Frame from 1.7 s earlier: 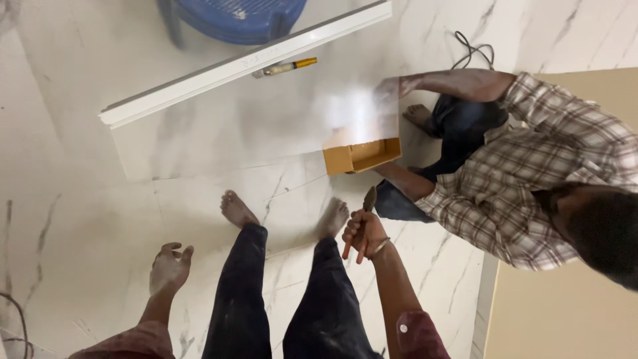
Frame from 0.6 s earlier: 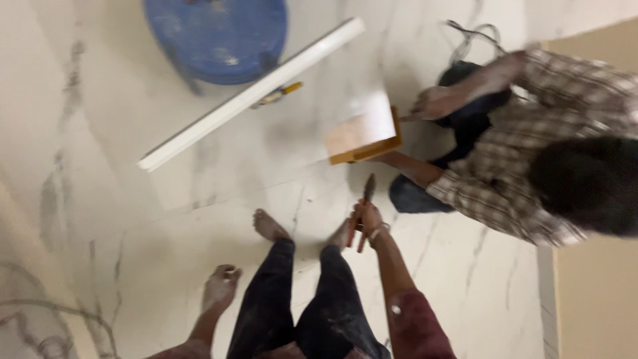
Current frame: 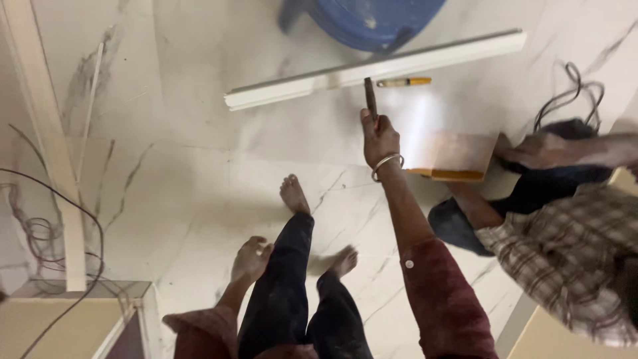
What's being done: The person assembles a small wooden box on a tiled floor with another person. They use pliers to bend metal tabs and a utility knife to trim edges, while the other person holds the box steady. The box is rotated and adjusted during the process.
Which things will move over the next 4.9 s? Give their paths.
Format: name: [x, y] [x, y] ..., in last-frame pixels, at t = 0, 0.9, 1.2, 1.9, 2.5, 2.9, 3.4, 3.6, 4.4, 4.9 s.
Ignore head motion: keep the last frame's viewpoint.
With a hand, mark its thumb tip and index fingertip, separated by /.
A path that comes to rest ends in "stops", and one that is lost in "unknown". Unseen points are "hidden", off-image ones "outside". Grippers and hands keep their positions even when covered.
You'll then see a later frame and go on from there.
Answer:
red-handled pliers: [373, 112] [281, 248] [297, 254] [272, 172] stops
yellow-handled glass cutter: [404, 82] [404, 82] hidden hidden [388, 231] [435, 267] [479, 256] [493, 244] [498, 202] [492, 199]
left hand: [274, 242]/[265, 236] [298, 251]/[280, 232] [309, 254]/[300, 247] [277, 169]/[270, 168] [290, 162]/[283, 160] [427, 240]/[425, 235] [467, 224]/[462, 223] [470, 221]/[466, 224] [476, 185]/[466, 190] [438, 183]/[406, 136]
right hand: [364, 110]/[373, 130] [290, 234]/[291, 232] [382, 97]/[380, 86] [400, 152]/[403, 148] [390, 221]/[389, 211] [434, 258]/[435, 245] [482, 257]/[495, 225] [510, 229]/[482, 214] [509, 190]/[482, 181] [502, 188]/[480, 177]

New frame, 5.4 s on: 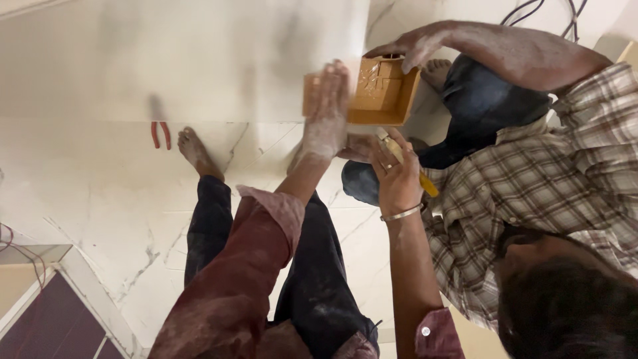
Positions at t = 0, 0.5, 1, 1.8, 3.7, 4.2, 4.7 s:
yellow-handled glass cutter: [407, 163] [395, 100] [382, 90] [384, 87] [389, 85] [385, 87] [385, 87]
left hand: [327, 107]/[346, 63] [276, 64]/[236, 2] [268, 69]/[238, 3] [271, 71]/[242, 7] [275, 63]/[243, 25] [276, 136]/[321, 125] [282, 113]/[330, 108]
right hand: [411, 148]/[391, 130] [392, 78]/[382, 61] [342, 112]/[371, 64] [371, 70]/[377, 53] [375, 72]/[377, 53] stops

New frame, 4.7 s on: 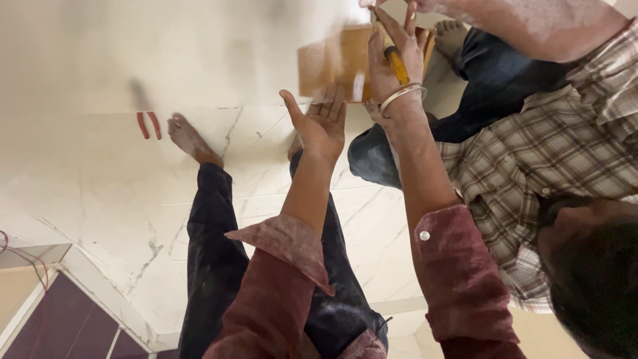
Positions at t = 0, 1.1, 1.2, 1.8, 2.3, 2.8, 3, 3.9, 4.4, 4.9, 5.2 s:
red-handled pliers: [146, 112] [146, 112] [146, 112] [146, 112] [146, 112] [146, 112] [146, 112] [148, 100] [163, 123] [209, 165] [242, 186]
yellow-handled glass cutter: [390, 49] [391, 52] [388, 57] [383, 102] [354, 241] [332, 216] [323, 221] [253, 175] [200, 109] [231, 161] [254, 183]
left hand: [275, 86]/[328, 79] [275, 87]/[326, 80] [275, 86]/[327, 79] [282, 86]/[334, 78] [284, 83]/[334, 79] [276, 105]/[324, 97] [240, 140]/[270, 139] [174, 99]/[155, 98] [185, 123]/[186, 121] [230, 172]/[230, 161] [251, 194]/[249, 184]
right hand: [375, 35]/[375, 10] [375, 35]/[377, 14] [372, 38]/[375, 13] [371, 85]/[373, 62] [339, 225]/[339, 219] [310, 198]/[306, 193] [302, 207]/[301, 203] [238, 175]/[246, 184] [182, 103]/[191, 107] [232, 168]/[239, 162] [259, 193]/[264, 187]

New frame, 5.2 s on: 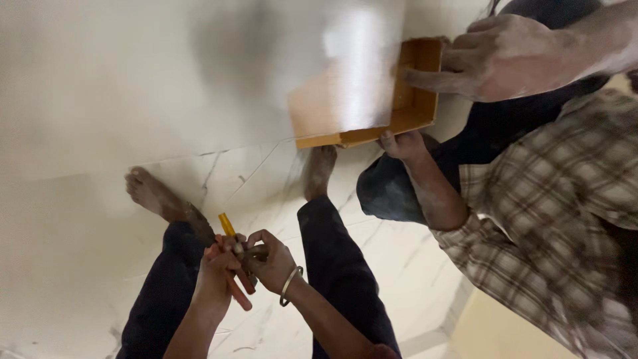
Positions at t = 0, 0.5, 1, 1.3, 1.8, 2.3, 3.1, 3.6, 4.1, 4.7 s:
red-handled pliers: [221, 257] [258, 210] [262, 204] [260, 209] [238, 178] [242, 167] [277, 169] [277, 169] hidden hidden
yellow-handled glass cutter: [236, 244] [265, 209] [267, 208] [272, 203] [290, 201] [309, 207] [414, 255] [426, 191] [472, 71] [461, 58]
left hand: [234, 262]/[230, 248] [260, 221]/[259, 210] [265, 214]/[261, 202] [265, 217]/[265, 205] [243, 177]/[230, 176] [257, 179]/[245, 174] [343, 228]/[340, 226] [361, 167]/[353, 176] [266, 151]/[291, 147] [232, 143]/[265, 131]
right hand: [244, 257]/[250, 248] [265, 217]/[275, 218] [268, 210]/[276, 206] [277, 201]/[277, 206] [281, 200]/[278, 212] [302, 197]/[290, 207] [409, 239]/[375, 223] [418, 170]/[386, 153] [479, 38]/[442, 43] [450, 40]/[451, 22]

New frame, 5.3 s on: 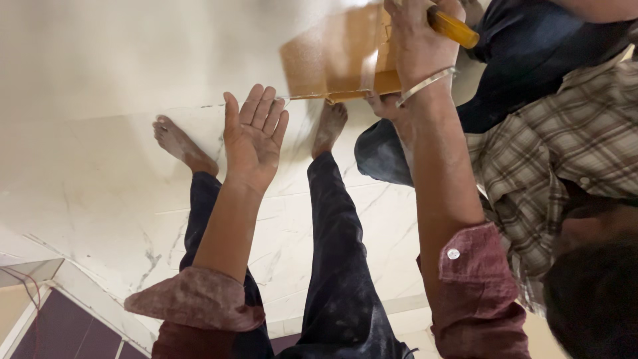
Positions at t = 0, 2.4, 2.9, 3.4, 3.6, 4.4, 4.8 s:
yellow-handled glass cutter: [431, 16] hidden hidden hidden hidden [424, 66] [415, 74]
left hand: [225, 97]/[261, 87] [227, 94]/[264, 82] [228, 95]/[266, 81] [230, 95]/[268, 79] [232, 93]/[270, 79] stops

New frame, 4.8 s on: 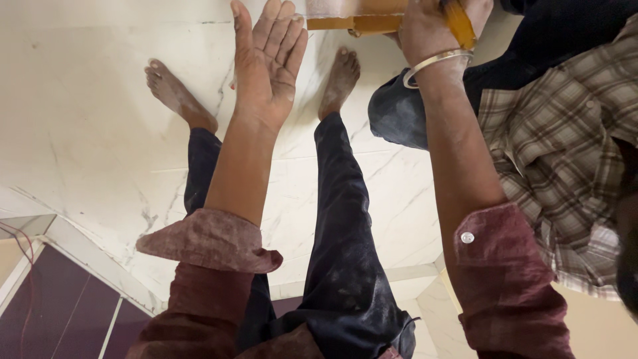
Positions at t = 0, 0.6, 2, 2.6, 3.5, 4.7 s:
red-handled pliers: hidden hidden [258, 64] [260, 77] [262, 97] [445, 45]
yellow-handled glass cutter: [449, 8] [449, 13] [284, 89] hidden hidden [268, 64]
left hand: [234, 16]/[279, 2] [235, 21]/[277, 5] [271, 64]/[261, 52] [254, 48]/[245, 42] [266, 87]/[264, 95] [309, 7]/outside
right hand: outside [391, 25]/[416, 3] [340, 37]/[346, 62] [420, 25]/[427, 43] [260, 55]/[255, 74] [439, 64]/[450, 49]

